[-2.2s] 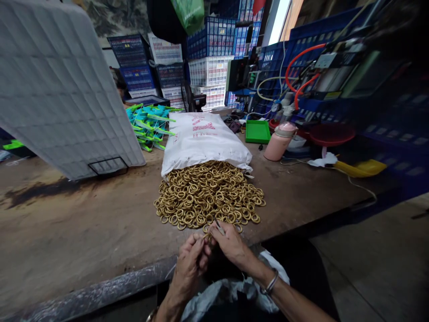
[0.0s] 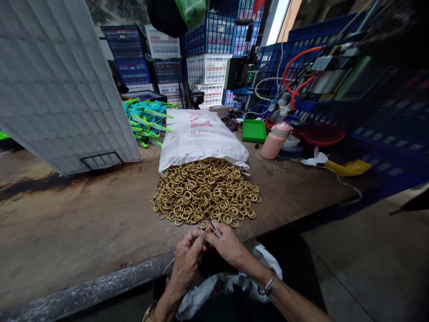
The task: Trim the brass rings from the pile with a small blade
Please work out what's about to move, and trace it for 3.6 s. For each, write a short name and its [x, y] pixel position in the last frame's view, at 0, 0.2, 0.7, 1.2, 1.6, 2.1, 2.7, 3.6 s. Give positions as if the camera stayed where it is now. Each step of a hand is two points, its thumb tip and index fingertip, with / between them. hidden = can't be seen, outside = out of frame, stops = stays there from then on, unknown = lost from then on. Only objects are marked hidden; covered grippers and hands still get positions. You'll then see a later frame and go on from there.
small blade with white-wrapped handle: [216, 232] [216, 230] [218, 230] [209, 237] [207, 227] [207, 226] [212, 221] [208, 230]
small bunch of brass rings: [202, 238] [202, 236] [203, 235] [200, 239] [183, 258] [184, 247] [199, 229] [197, 228]
left hand: [205, 236]/[206, 241] [205, 234]/[206, 242] [200, 233]/[201, 241] [202, 239]/[202, 251] [185, 233]/[190, 240] [188, 229]/[189, 229] [200, 226]/[199, 231] [195, 226]/[197, 234]
right hand: [206, 232]/[208, 237] [206, 230]/[209, 237] [209, 227]/[209, 236] [216, 241]/[208, 237] [211, 229]/[206, 225] [209, 229]/[205, 229] [204, 222]/[206, 233] [209, 232]/[204, 235]

